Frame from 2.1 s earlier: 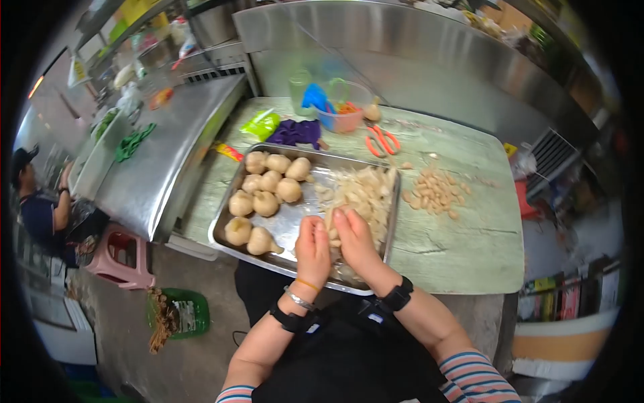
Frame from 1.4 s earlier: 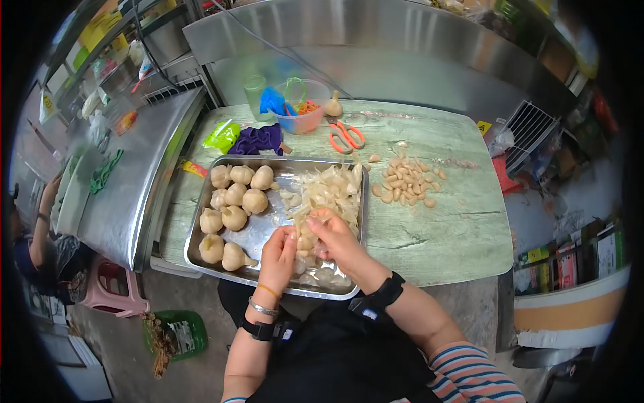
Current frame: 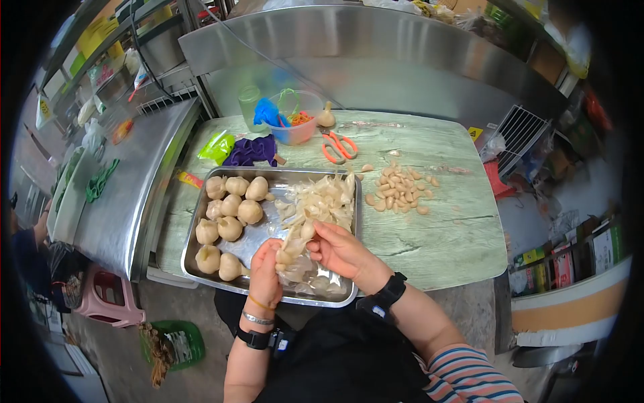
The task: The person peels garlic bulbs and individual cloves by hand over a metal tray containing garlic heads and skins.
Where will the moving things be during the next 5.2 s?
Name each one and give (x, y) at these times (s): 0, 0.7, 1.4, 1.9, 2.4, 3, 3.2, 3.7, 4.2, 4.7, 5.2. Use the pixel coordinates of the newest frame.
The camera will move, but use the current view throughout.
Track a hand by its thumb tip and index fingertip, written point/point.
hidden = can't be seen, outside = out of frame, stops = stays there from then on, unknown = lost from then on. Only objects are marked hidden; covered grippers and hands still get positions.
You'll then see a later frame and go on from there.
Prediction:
garlic bulb section (bunch of cloves): (305, 234) (303, 242) (303, 244) (323, 245) (309, 247) (300, 244) (314, 246) (304, 237) (308, 238) (298, 243) (280, 241)
dry garlic stem: hidden hidden hidden hidden (284, 232) (272, 232) (268, 231) (283, 239) (292, 232) hidden hidden
left hand: (277, 242)/(288, 245) (300, 248)/(297, 246) (288, 244)/(289, 247) (270, 238)/(272, 235) (291, 245)/(283, 238) (282, 238)/(290, 238) (279, 240)/(286, 237) (290, 249)/(291, 249) (292, 244)/(282, 232) (295, 248)/(291, 242) (282, 242)/(277, 231)
right hand: (320, 220)/(308, 227) (310, 234)/(303, 227) (309, 235)/(304, 228) (304, 242)/(304, 234) (295, 248)/(298, 235) (305, 228)/(293, 231) (310, 229)/(298, 234) (299, 229)/(299, 230) (309, 224)/(308, 228) (300, 232)/(299, 239) (298, 232)/(299, 241)

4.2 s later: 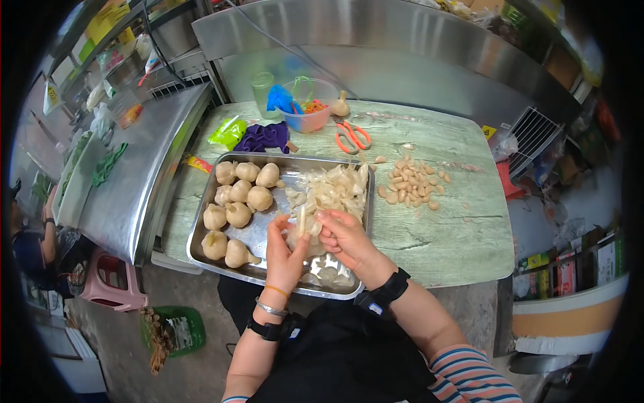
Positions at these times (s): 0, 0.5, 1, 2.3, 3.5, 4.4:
garlic bulb section (bunch of cloves): (318, 228) (308, 232) (290, 229) (298, 227) (297, 228) (304, 232)
left hand: (302, 233)/(292, 220) (305, 237)/(301, 231) (291, 231)/(287, 219) (296, 232)/(295, 224) (299, 233)/(294, 219) (302, 238)/(300, 222)
right hand: (321, 213)/(319, 218) (310, 220)/(310, 228) (309, 221)/(309, 230) (307, 227)/(305, 221) (306, 232)/(305, 228) (308, 234)/(311, 232)

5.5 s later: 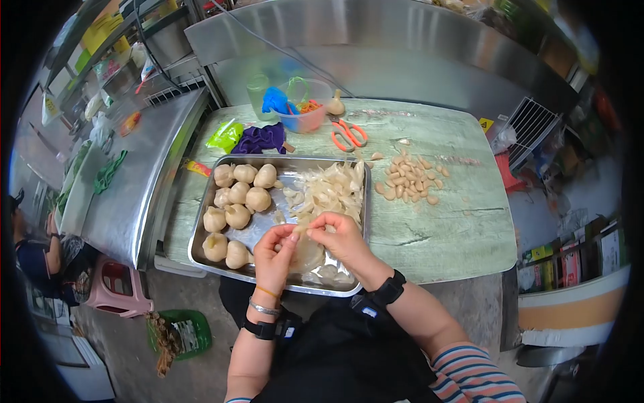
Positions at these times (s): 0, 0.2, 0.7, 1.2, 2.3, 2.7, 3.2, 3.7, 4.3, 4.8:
garlic bulb section (bunch of cloves): (301, 230) (302, 232) (303, 234) (308, 235) (318, 234) (305, 233) (300, 230) (296, 232) (326, 242) (331, 249)
left hand: (297, 233)/(294, 225) (294, 232)/(295, 224) (295, 231)/(304, 229) (291, 233)/(296, 231) (312, 240)/(308, 228) (304, 235)/(297, 234) (295, 235)/(293, 228) (291, 235)/(288, 227) (312, 241)/(308, 231) (325, 245)/(333, 231)
right hand: (310, 230)/(312, 230) (308, 233)/(312, 233) (309, 236)/(312, 236) (312, 231)/(312, 234) (322, 206)/(299, 210) (313, 213)/(297, 225) (309, 224)/(304, 229) (304, 229)/(301, 231) (330, 200)/(301, 210) (325, 203)/(298, 218)

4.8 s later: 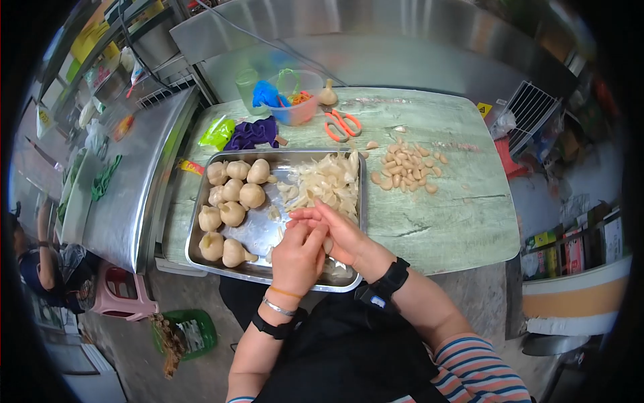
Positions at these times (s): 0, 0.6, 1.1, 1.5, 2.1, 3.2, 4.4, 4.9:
garlic bulb section (bunch of cloves): (326, 244) (277, 233) (274, 235) (278, 234) (288, 239) (281, 236) (282, 239) (290, 232)
left hand: (319, 240)/(327, 225) (283, 230)/(281, 222) (287, 224)/(289, 223) (278, 223)/(279, 224) (293, 228)/(291, 230) (285, 227)/(288, 227) (269, 220)/(289, 215) (271, 222)/(295, 210)
right hand: (318, 197)/(292, 213) (334, 188)/(305, 199) (311, 211)/(299, 206) (296, 233)/(295, 228) (303, 239)/(306, 237) (301, 226)/(299, 223) (305, 222)/(304, 219) (291, 237)/(293, 229)

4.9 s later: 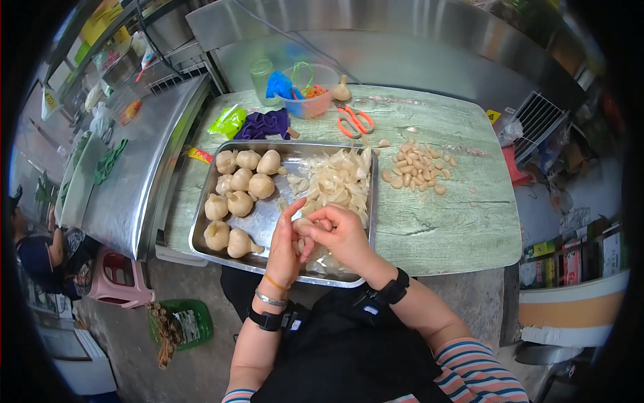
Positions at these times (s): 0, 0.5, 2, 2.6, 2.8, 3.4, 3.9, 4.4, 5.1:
garlic bulb section (bunch of cloves): (302, 225) (301, 216) (309, 225) (316, 224) (313, 225) (307, 225) (317, 222) (305, 222) (316, 223)
left hand: (283, 213)/(307, 203) (304, 221)/(300, 206) (303, 223)/(305, 219) (308, 221)/(308, 217) (300, 220)/(306, 217) (298, 218)/(305, 214) (305, 220)/(313, 215) (302, 222)/(301, 215) (307, 222)/(308, 215)
right hand: (303, 230)/(305, 221) (316, 216)/(313, 215) (316, 224)/(318, 221) (316, 227)/(317, 225) (316, 227)/(317, 224) (308, 226)/(312, 221) (313, 224)/(315, 224) (309, 225)/(311, 222) (318, 223)/(324, 222)

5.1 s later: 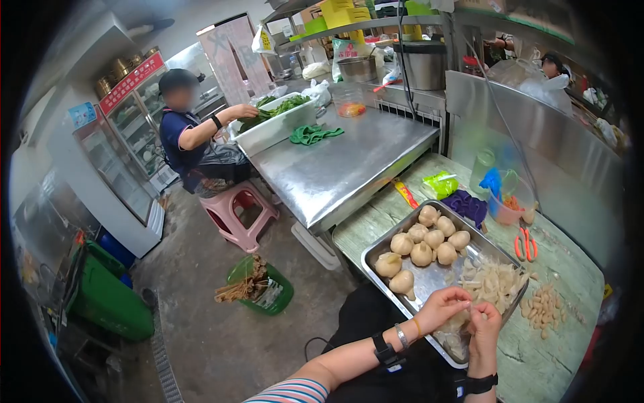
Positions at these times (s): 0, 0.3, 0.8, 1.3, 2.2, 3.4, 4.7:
garlic bulb section (bunch of cloves): (471, 306) (473, 305) (469, 306) (471, 309) (443, 298) hidden hidden
small pale garlic scrap: hidden hidden hidden hidden hidden (562, 276) (503, 274)
left hand: (468, 302)/(470, 297) (464, 299)/(468, 296) (464, 294)/(465, 290) (466, 300)/(465, 296) (436, 265)/(461, 271) (454, 289)/(457, 286) (435, 281)/(439, 275)
right hand: (471, 307)/(475, 309) (476, 308)/(478, 309) (463, 306)/(467, 301) (469, 307)/(469, 308) (481, 298)/(474, 299) (566, 275)/(563, 272) (503, 277)/(505, 270)

